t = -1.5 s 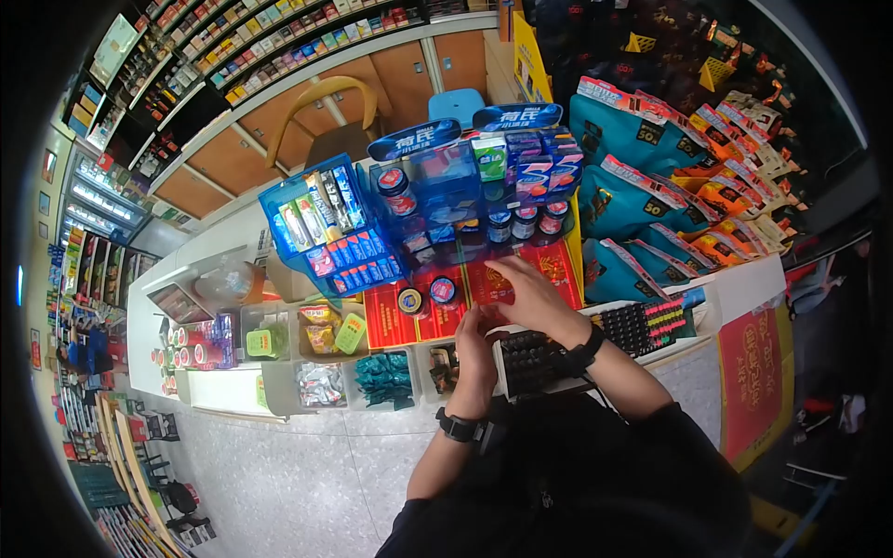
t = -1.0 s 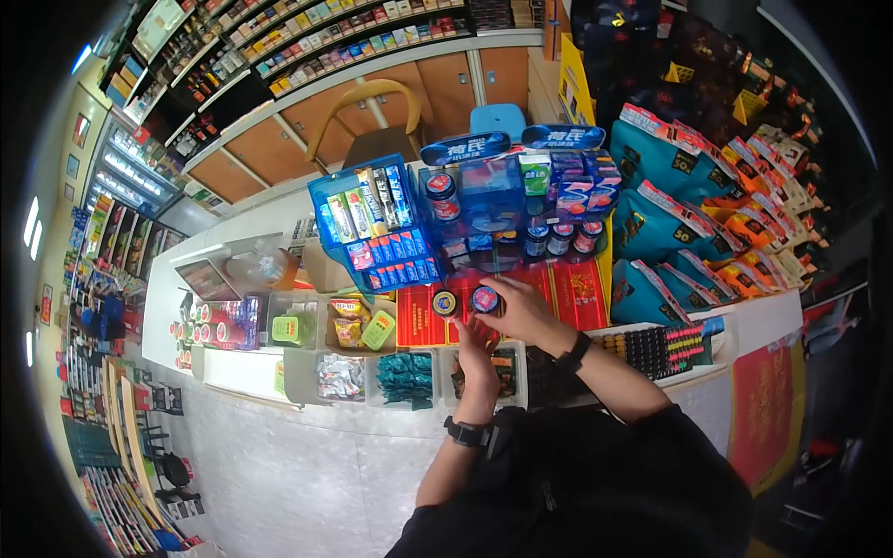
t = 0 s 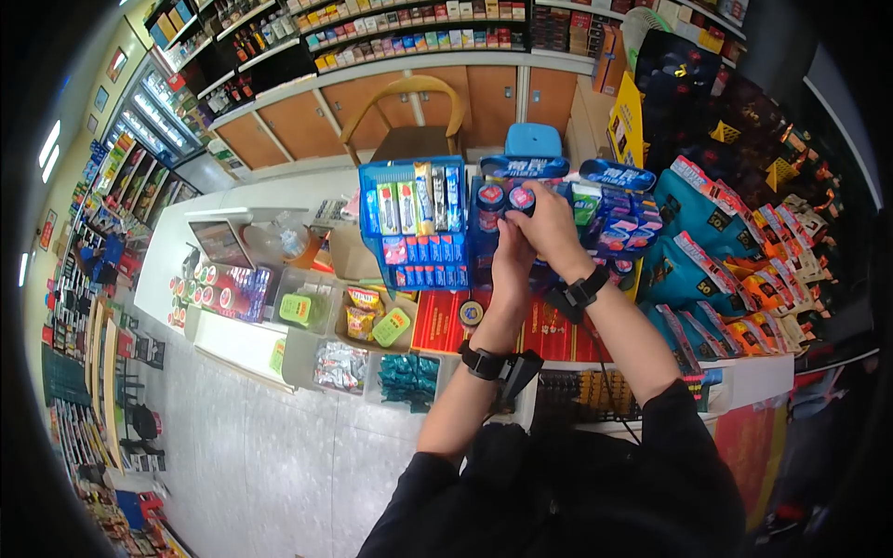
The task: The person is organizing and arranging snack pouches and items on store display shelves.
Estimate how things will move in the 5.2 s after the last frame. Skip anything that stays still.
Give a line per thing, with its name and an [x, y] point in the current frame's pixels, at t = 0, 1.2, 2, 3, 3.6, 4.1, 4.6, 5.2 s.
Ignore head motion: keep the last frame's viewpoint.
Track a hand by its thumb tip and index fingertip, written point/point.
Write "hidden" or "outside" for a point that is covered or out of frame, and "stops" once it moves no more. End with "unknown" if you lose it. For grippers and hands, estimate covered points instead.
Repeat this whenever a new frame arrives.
yellow-lidded candy jar: [472, 314] [551, 244] [553, 208] [555, 215] stops
teal snack pouch: [667, 329] [667, 329] [667, 329] [667, 329] [671, 343] [697, 340] [499, 340] [446, 319]
left hand: [497, 216]/[526, 210] [505, 262]/[535, 245] [513, 207]/[552, 210] [530, 374]/[538, 377] [647, 400]/[648, 400] [629, 403]/[624, 398] [477, 370]/[463, 347] [426, 370]/[430, 348]
right hand: [512, 209]/[526, 181] [546, 259]/[556, 216] [556, 225]/[561, 196] [628, 400]/[633, 395] [672, 369]/[673, 352] [702, 369]/[701, 354] [536, 363]/[529, 342] [519, 371]/[516, 354]

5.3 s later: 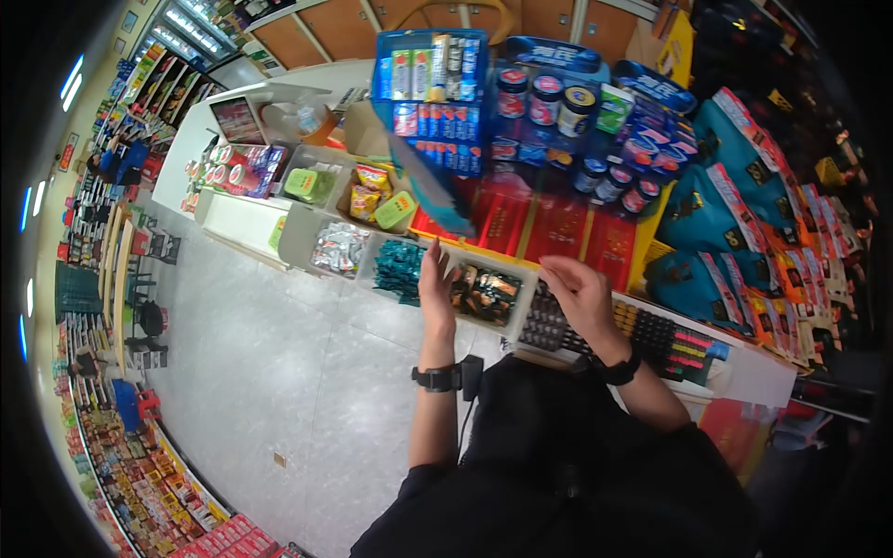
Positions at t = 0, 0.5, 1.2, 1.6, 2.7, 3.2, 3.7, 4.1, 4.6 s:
teal snack pouch: [679, 285] [679, 285] [707, 273] [591, 211] [501, 186] stops
teal snack pouch: [710, 289] [710, 289] [710, 289] [710, 289] [710, 289] [706, 286] [700, 274] [608, 216] [552, 204]
left hand: [419, 255]/[434, 241] [536, 277]/[538, 278] [633, 299]/[620, 283] [569, 279]/[549, 248] [581, 272]/[585, 279] [631, 282]/[633, 290] [636, 287]/[634, 279] [588, 268]/[576, 238] [556, 250]/[543, 223]
right hand: [552, 275]/[552, 261] [710, 319]/[736, 313] [739, 309]/[739, 304] [626, 236]/[628, 260] [713, 306]/[728, 305] [729, 315]/[735, 311] [741, 312]/[744, 303] [659, 249]/[660, 239] [596, 247]/[598, 226]

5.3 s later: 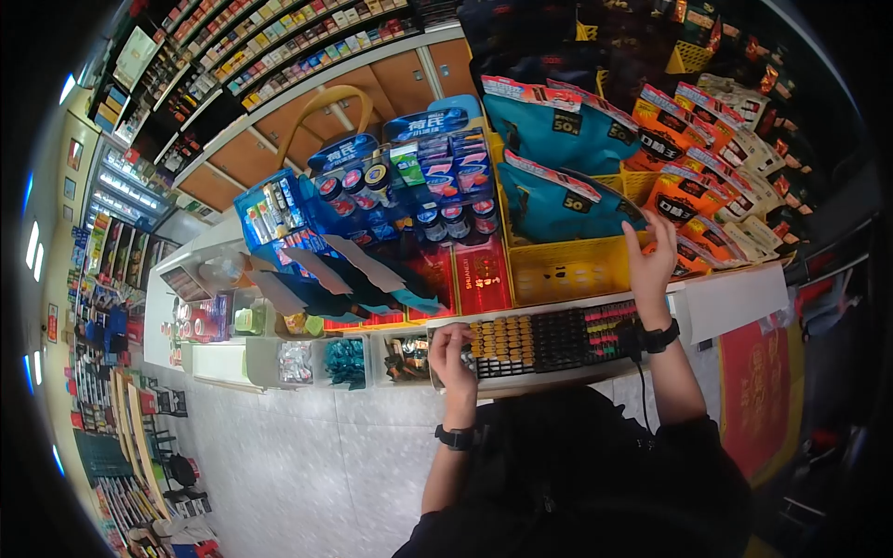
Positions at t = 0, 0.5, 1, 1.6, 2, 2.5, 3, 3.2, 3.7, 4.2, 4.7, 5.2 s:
teal snack pouch: [614, 206] [623, 200] [617, 258] [417, 259] [428, 261] stops
teal snack pouch: [551, 199] [551, 199] [551, 199] [551, 199] [551, 199] [555, 200] [527, 313] [429, 333] [390, 361] [411, 361] [394, 367] [394, 367]
left hand: [450, 329]/[462, 324] [562, 285]/[562, 272] [572, 331]/[568, 279] [463, 308]/[451, 286] [448, 313]/[453, 292] [487, 329]/[490, 324] [450, 354]/[471, 359] [382, 379]/[413, 377] [362, 360]/[379, 354] [386, 357]/[389, 351] [386, 373]/[386, 371] [381, 382]/[378, 376]
right hand: [627, 222]/[644, 205] [668, 221]/[666, 211] [686, 275]/[686, 260] [468, 273]/[458, 256] [552, 260]/[568, 239] [585, 221]/[586, 211] [584, 322]/[580, 299] [459, 361]/[468, 361] [396, 371]/[391, 363] [420, 380]/[411, 353] [564, 223]/[577, 206] [560, 148]/[573, 151]

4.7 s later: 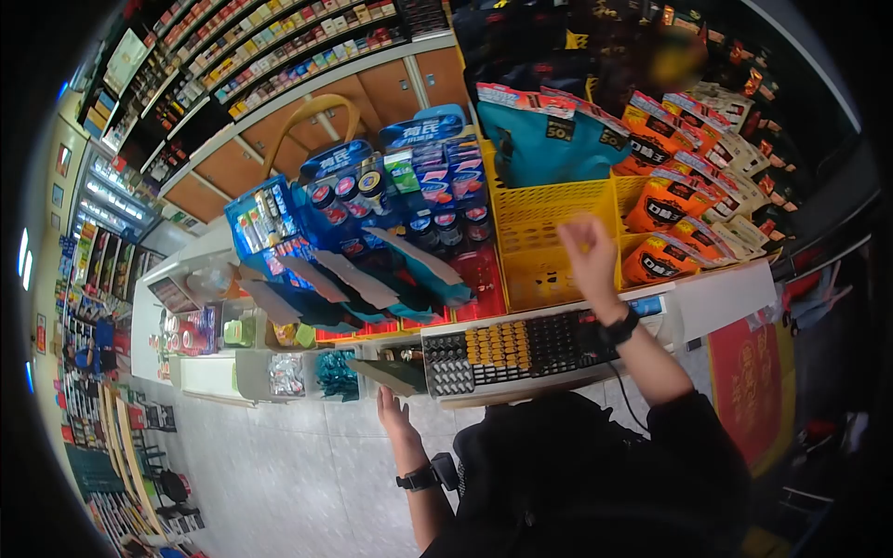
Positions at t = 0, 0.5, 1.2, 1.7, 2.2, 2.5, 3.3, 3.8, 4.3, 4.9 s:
teal snack pouch: [529, 134] [520, 143] [523, 234] [487, 257] stops
teal snack pouch: [600, 141] [600, 141] [600, 141] [600, 141] [600, 141] [574, 145] [583, 354] [442, 342] [442, 339] [435, 339]
left hand: [381, 383]/[380, 381] [378, 391]/[374, 386] [473, 336]/[469, 324] [484, 309]/[480, 292] [467, 329]/[471, 319] [468, 349]/[467, 344] [483, 374]/[479, 349] [402, 349]/[397, 338] [404, 360]/[385, 343] [418, 386]/[421, 392]
right hand: [559, 227]/[570, 210] [553, 154]/[566, 157] [563, 273]/[560, 280] [517, 288]/[517, 304] [607, 175]/[635, 155] [603, 145]/[621, 126] [648, 330]/[639, 319] [478, 338]/[464, 327] [472, 345]/[476, 317] [567, 343]/[583, 319]

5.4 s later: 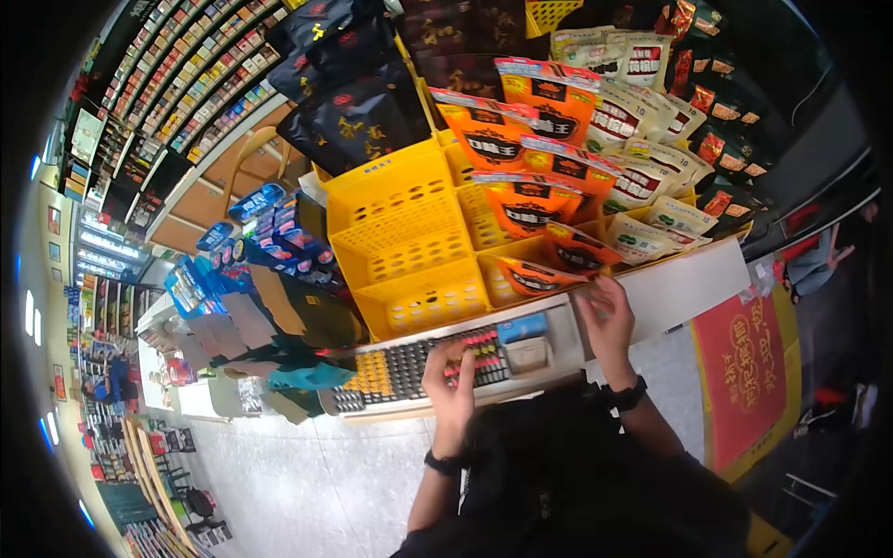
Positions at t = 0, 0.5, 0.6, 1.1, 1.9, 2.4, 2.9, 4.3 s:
orange snack pouch: [540, 278] [520, 285] [516, 290] [595, 302] [718, 274] [735, 265] stops
orange snack pouch: [580, 250] [580, 250] [580, 250] [580, 250] [580, 250] [580, 250] [589, 253] [741, 270]
left hand: [466, 352]/[460, 345] [476, 289]/[474, 270] [452, 310]/[451, 277] [533, 339]/[530, 292] [691, 265]/[676, 251] [648, 289]/[643, 289] [541, 229]/[537, 221] [498, 241]/[505, 232]
right hand: [581, 295]/[600, 274] [578, 286]/[570, 277] [574, 286]/[566, 276] [638, 303]/[636, 297] [720, 304]/[719, 296] [721, 318]/[731, 304] [623, 265]/[620, 245] [636, 276]/[636, 247]

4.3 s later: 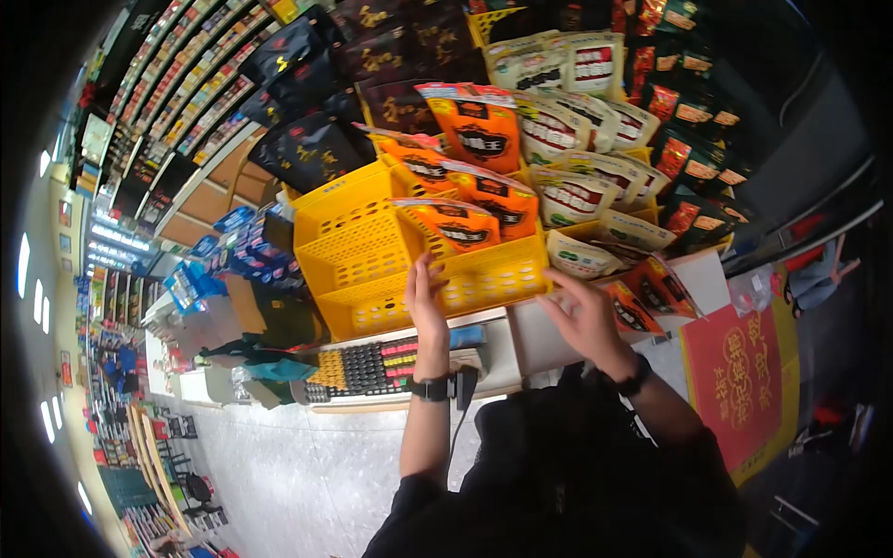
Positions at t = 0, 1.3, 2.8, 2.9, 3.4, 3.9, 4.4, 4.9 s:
orange snack pouch: [455, 225] [605, 316] [628, 298] stops
orange snack pouch: [497, 201] [497, 201] [495, 211] [502, 220] [593, 310] [606, 325] [616, 310] [578, 308]
left hand: [416, 260]/[431, 250] [572, 284]/[584, 280] [427, 197]/[446, 183] [418, 214]/[448, 193] [531, 283]/[557, 277] [557, 299]/[578, 290] [580, 280]/[596, 272] [521, 291]/[545, 281]
right hand: [546, 298]/[549, 268] [631, 348]/[633, 337] [546, 222]/[542, 209] [569, 236]/[562, 222] [633, 336]/[634, 321] [639, 345]/[637, 338] [640, 339]/[639, 328] [607, 357]/[628, 328]

